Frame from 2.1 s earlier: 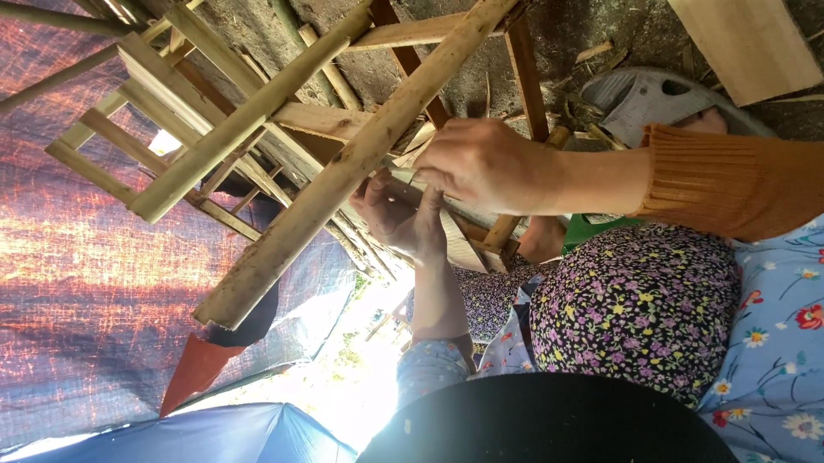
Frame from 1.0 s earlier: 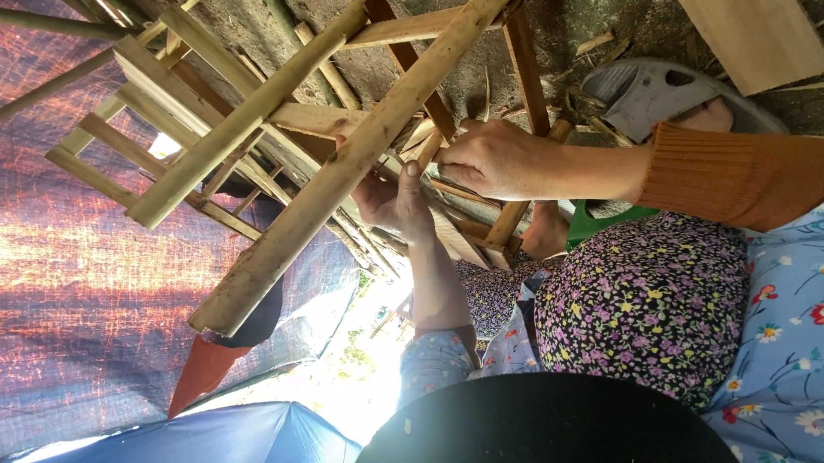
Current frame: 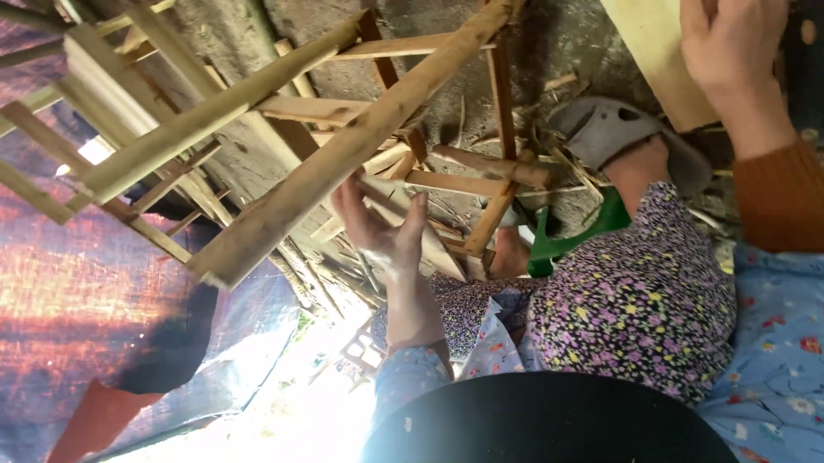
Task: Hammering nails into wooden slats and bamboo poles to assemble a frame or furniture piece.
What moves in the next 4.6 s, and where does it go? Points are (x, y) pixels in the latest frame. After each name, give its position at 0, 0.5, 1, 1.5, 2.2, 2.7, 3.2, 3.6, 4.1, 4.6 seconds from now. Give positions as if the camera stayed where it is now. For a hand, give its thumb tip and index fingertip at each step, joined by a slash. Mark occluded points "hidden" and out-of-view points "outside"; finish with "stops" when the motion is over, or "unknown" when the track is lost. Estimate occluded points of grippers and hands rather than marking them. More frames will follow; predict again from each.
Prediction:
short wide wooden slat: (429, 242) (434, 245) (380, 265) (387, 313) (425, 259) (437, 240) (436, 242) (436, 247) (421, 247) (399, 237)
small metal nail: hidden hidden hidden hidden hidden hidden hidden (436, 114) (405, 125) (393, 131)
left hand: (424, 184)/(351, 164) (423, 164)/(349, 157) (367, 275)/(345, 205) (328, 294)/(353, 228) (429, 158)/(362, 130) (435, 130)/(370, 106) (438, 128)/(365, 107) (435, 133)/(363, 115) (448, 166)/(346, 150) (418, 284)/(397, 273)

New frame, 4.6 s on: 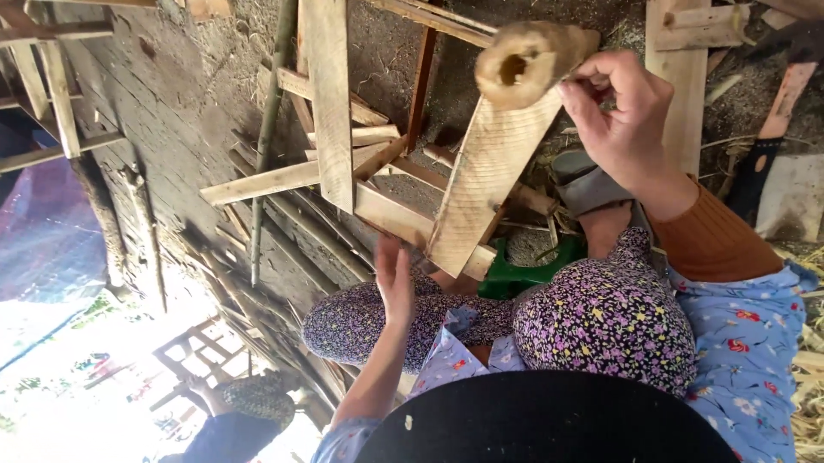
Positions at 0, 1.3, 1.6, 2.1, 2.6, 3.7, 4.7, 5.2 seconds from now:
short wide wooden slat: (485, 177) (502, 162) (509, 153) (519, 162) (523, 169) (500, 142) stops
left hand: (407, 254)/(387, 237) (437, 262)/(448, 266) (447, 255)/(457, 251) (458, 262)/(471, 256) (460, 262)/(473, 251) (457, 248)/(466, 251) stops
right hand: (561, 76)/(582, 75) (621, 92)/(623, 87) (624, 128)/(629, 125) (601, 61)/(604, 66) (692, 21)/(683, 43) (556, 16)/(559, 25) (557, 9)/(549, 19) (534, 17)/(539, 20)

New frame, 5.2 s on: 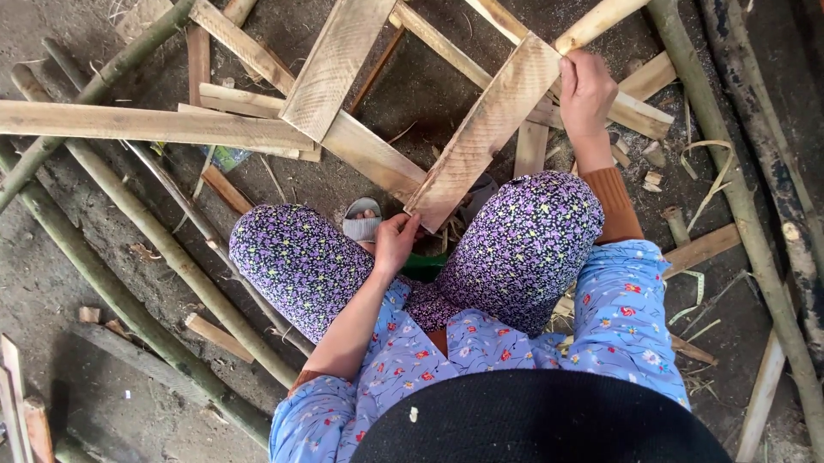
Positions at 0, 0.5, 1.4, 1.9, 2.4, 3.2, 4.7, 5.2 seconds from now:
right hand: (567, 53)/(567, 56) (570, 56)/(570, 60) (573, 52)/(575, 58) (580, 49)/(576, 49) (587, 46)/(585, 46) (584, 51)/(580, 47) (594, 69)/(584, 69) (590, 66)/(582, 64)

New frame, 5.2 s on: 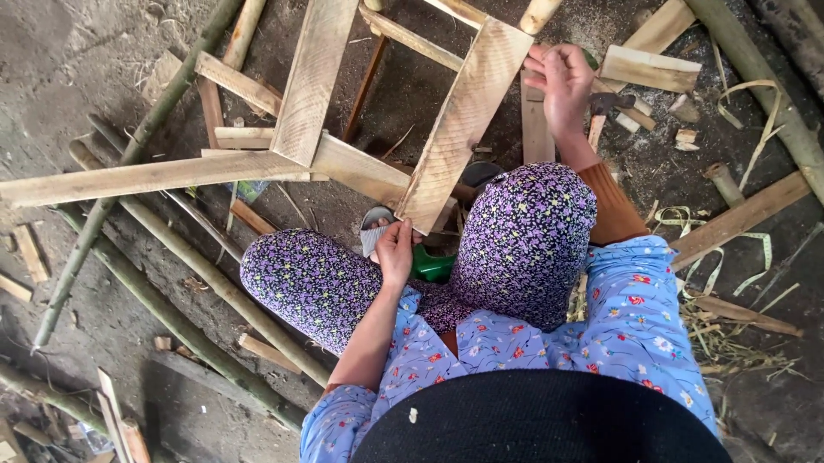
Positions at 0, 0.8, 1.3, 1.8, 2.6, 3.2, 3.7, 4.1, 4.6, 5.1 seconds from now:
left hand: (407, 222)/(417, 231) (406, 219)/(409, 229) (405, 219)/(406, 230) (405, 217)/(405, 227) (395, 214)/(386, 226) (687, 278)/(705, 235) (657, 365)/(661, 361) (794, 394)/(767, 320) (772, 385)/(768, 365) (546, 191)/(549, 161)
right hand: (548, 52)/(542, 51) (550, 62)/(544, 60) (544, 64)/(538, 63) (586, 50)/(578, 47) (585, 91)/(580, 95) outside unknown

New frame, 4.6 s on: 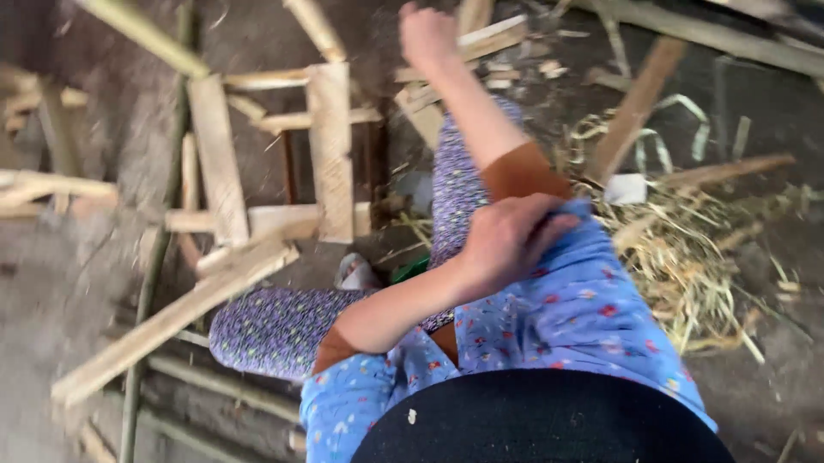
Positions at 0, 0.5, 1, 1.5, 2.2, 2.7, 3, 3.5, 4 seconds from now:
short wide wooden slat: (331, 150) (331, 150) (331, 150) (331, 150) (354, 151) (356, 146) (360, 145) (366, 151) (364, 155)
left hand: (567, 221)/(557, 208) (391, 178)/(375, 156) (313, 210)/(289, 198) (352, 246)/(344, 242) (361, 247)/(369, 242) (356, 247)/(360, 241) (356, 248)/(361, 240) (364, 257)/(366, 249) (365, 259)/(366, 252)
right hand: (412, 20)/(406, 30) (408, 72)/(409, 74) (420, 83)/(421, 85) (401, 125)/(399, 121) (374, 135)/(372, 134) stops

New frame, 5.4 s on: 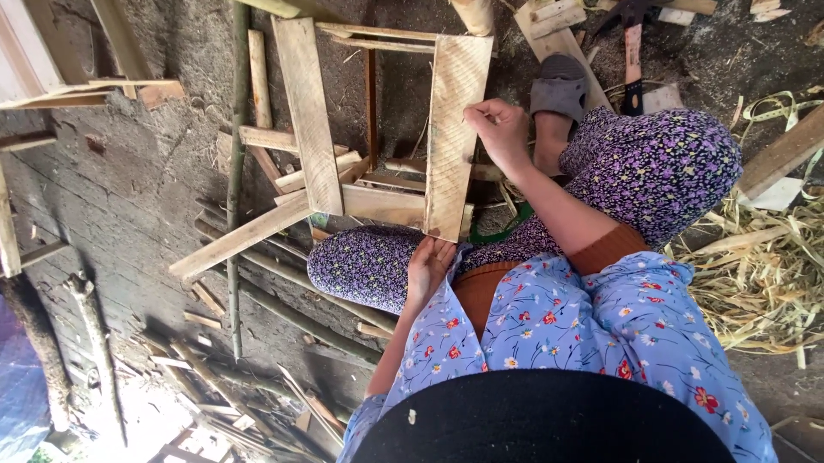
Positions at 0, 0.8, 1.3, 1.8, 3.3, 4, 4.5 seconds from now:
short wide wooden slat: (455, 135) (453, 134) (445, 136) (452, 134) (462, 111) stops
small metal nail: hidden hidden hidden hidden (523, 171) (519, 167) (503, 180)
left hand: (431, 238)/(436, 227) (438, 244)/(443, 228) (434, 244)/(441, 232) (443, 245)/(436, 233) (474, 164)/(430, 128) (475, 159)/(439, 120) (478, 158)/(438, 108)
right hand: (465, 115)/(466, 115) (464, 109)/(462, 110) (457, 113)/(456, 111) (457, 120)/(461, 124) (524, 170)/(521, 170) (520, 166)/(515, 166) (506, 180)/(501, 181)

